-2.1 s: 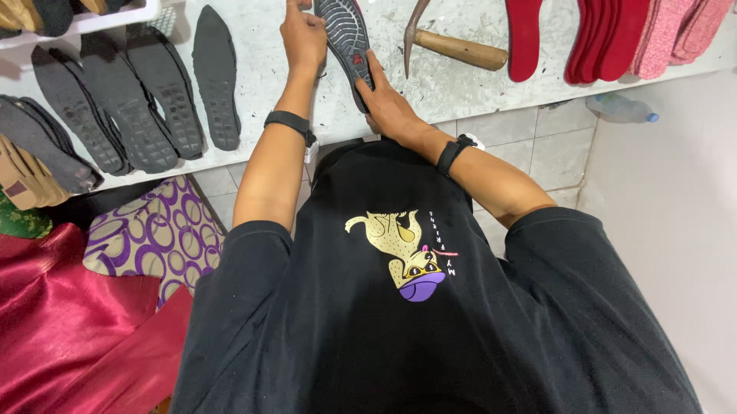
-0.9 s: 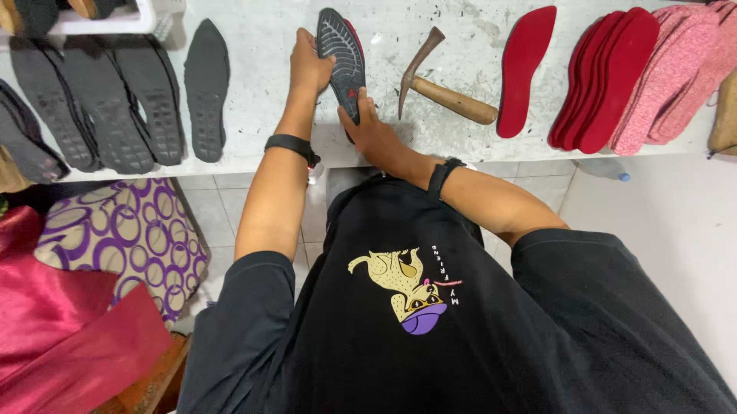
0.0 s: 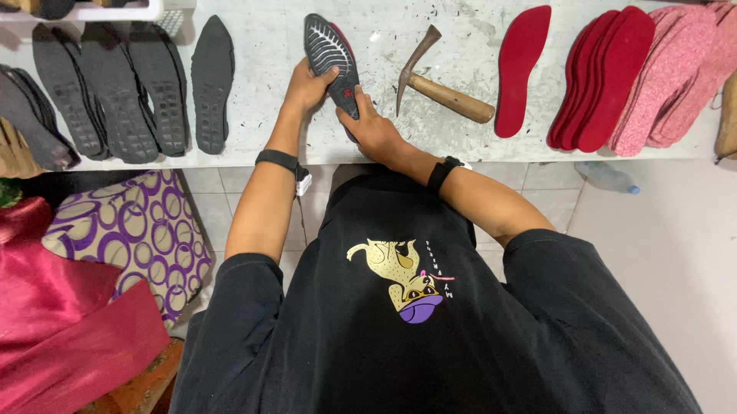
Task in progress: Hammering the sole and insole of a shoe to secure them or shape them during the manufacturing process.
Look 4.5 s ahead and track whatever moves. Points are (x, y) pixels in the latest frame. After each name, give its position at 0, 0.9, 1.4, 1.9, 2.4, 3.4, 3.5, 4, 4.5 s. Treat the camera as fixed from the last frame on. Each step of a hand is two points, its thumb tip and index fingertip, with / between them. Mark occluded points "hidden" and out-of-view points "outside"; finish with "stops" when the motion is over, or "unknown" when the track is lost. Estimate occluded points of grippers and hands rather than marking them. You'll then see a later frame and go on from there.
black rubber sole with red insole: (335, 72) (301, 47) (304, 60) (306, 49) (294, 60) (303, 60) (300, 62) (296, 75) (297, 87)
wooden-handled hammer: (438, 93) (425, 88) (427, 73) (363, 96) (360, 112) (352, 106) (353, 112) (348, 91) (359, 76)
left hand: (340, 70)/(331, 62) (297, 33)/(315, 31) (255, 28)/(329, 49) (264, 33)/(336, 67) (245, 32)/(321, 58) (246, 34)/(330, 49) (242, 28)/(331, 54) (248, 41)/(333, 70) (250, 40)/(328, 89)
right hand: (359, 131)/(340, 107) (389, 101)/(399, 64) (412, 95)/(415, 87) (348, 120)/(337, 98) (348, 124)/(358, 118) (343, 127)/(350, 121) (343, 127)/(351, 123) (340, 117)/(321, 101) (339, 95)/(331, 85)

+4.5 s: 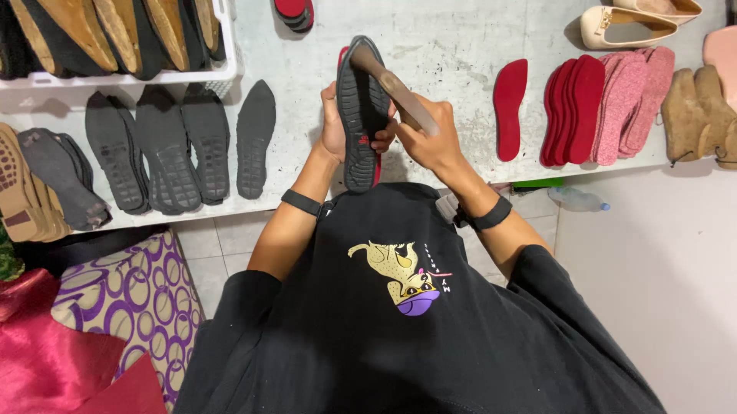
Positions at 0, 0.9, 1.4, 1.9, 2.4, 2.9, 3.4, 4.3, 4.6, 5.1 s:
black rubber sole with red insole: (362, 113) (354, 114) (362, 110) (357, 107) (350, 106) (363, 106) (361, 103) (380, 103) (409, 121) (381, 126)
wooden-handled hammer: (407, 106) (429, 120) (417, 138) (407, 161) (401, 165) (399, 132) (410, 168) (462, 178) (472, 162) (461, 152)
left hand: (326, 75)/(388, 114) (321, 83)/(379, 110) (347, 82)/(394, 99) (335, 77)/(378, 91) (330, 79)/(367, 80) (329, 80)/(382, 78) (353, 74)/(375, 89) (370, 81)/(390, 91) (403, 105)/(421, 116) (382, 134)/(410, 121)
right hand: (400, 116)/(393, 109) (417, 138)/(421, 132) (418, 155)/(413, 146) (406, 169)/(412, 166) (387, 181)/(407, 170) (372, 171)/(406, 149) (397, 174)/(413, 174) (458, 186)/(461, 181) (473, 177)/(480, 173) (440, 157)/(444, 145)

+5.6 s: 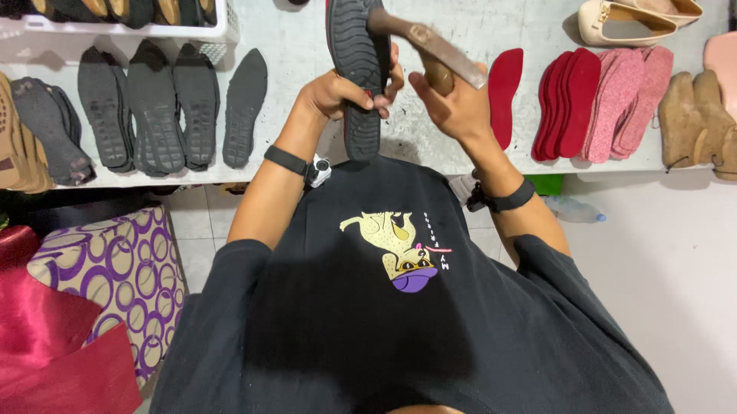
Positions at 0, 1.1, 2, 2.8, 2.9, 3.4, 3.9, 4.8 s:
black rubber sole with red insole: (360, 69) (369, 67) (387, 73) (350, 69) (346, 76) (340, 67) (354, 73) (342, 72)
wooden-handled hammer: (434, 62) (417, 81) (442, 74) (402, 96) (406, 100) (396, 94) (390, 125) (385, 152)
left hand: (367, 107)/(397, 60) (377, 98)/(403, 55) (389, 105)/(410, 71) (357, 95)/(382, 56) (351, 92)/(378, 52) (344, 87)/(375, 58) (349, 48)/(377, 54) (333, 49)/(364, 54)
right hand: (415, 74)/(427, 68) (421, 91)/(426, 91) (434, 81)/(436, 79) (404, 109)/(408, 111) (403, 112)/(407, 111) (394, 111)/(399, 112) (391, 129)/(403, 131) (394, 159)/(401, 155)

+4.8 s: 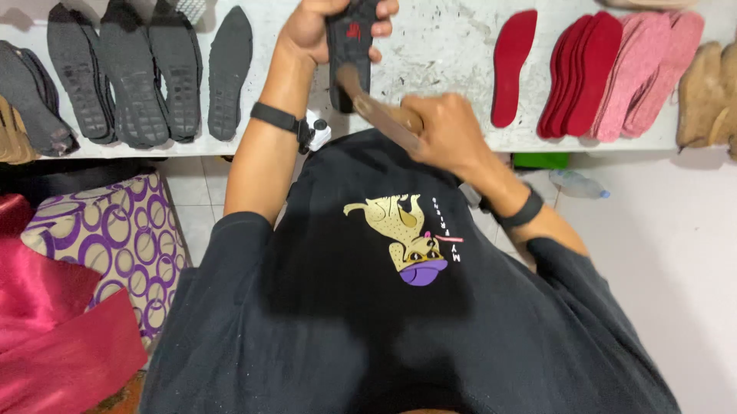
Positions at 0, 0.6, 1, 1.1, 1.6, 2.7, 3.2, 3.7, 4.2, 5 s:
black rubber sole with red insole: (351, 21) (341, 23) (346, 23) (356, 24) (357, 26) (356, 8) (346, 3) (346, 3) outside (359, 19)
wooden-handled hammer: (394, 117) (403, 138) (411, 105) (407, 99) (451, 63) (400, 88) (399, 125) (404, 136) (403, 83) outside
left hand: outside/(377, 0) outside/(364, 5) outside outside outside/(396, 7) outside outside outside outside outside/(388, 18)
right hand: (403, 125)/(411, 122) (415, 147)/(424, 139) (415, 113)/(428, 117) (409, 111)/(424, 111) (428, 68)/(437, 67) (407, 101)/(420, 97) (409, 135)/(419, 130) (418, 144)/(421, 134) (406, 102)/(410, 98) outside

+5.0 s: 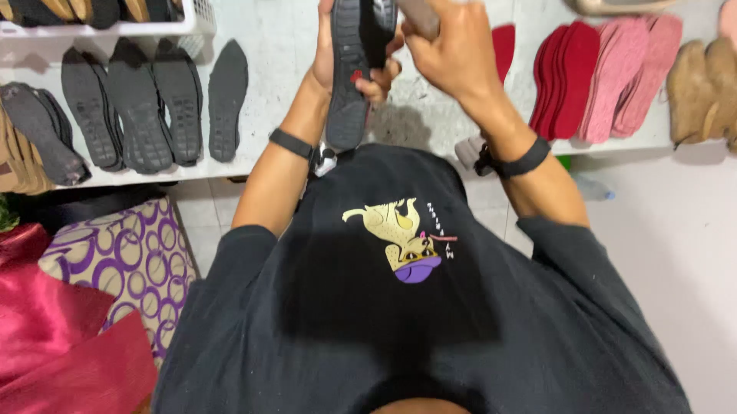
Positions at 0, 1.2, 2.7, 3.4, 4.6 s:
black rubber sole with red insole: (356, 58) (344, 48) (356, 61) (352, 58) (289, 28)
wooden-handled hammer: (421, 16) (392, 146) (400, 87) (446, 86) (414, 65)
left hand: outside/(382, 54) outside/(364, 33) (321, 2)/(386, 51) (288, 37)/(360, 42) outside/(319, 7)
right hand: (415, 32)/(407, 14) (399, 154)/(409, 149) (404, 101)/(407, 97) (445, 103)/(456, 98) (331, 132)/(321, 92)

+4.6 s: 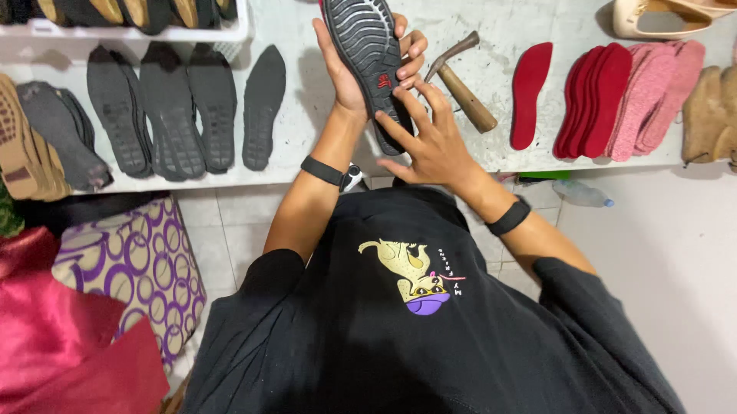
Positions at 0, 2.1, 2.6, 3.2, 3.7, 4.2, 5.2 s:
black rubber sole with red insole: (374, 63) outside outside outside hidden hidden hidden
right hand: (386, 157)/(384, 119) outside outside (417, 71)/(428, 35) (432, 143)/(436, 104) (445, 135)/(453, 94) (473, 131)/(485, 97)

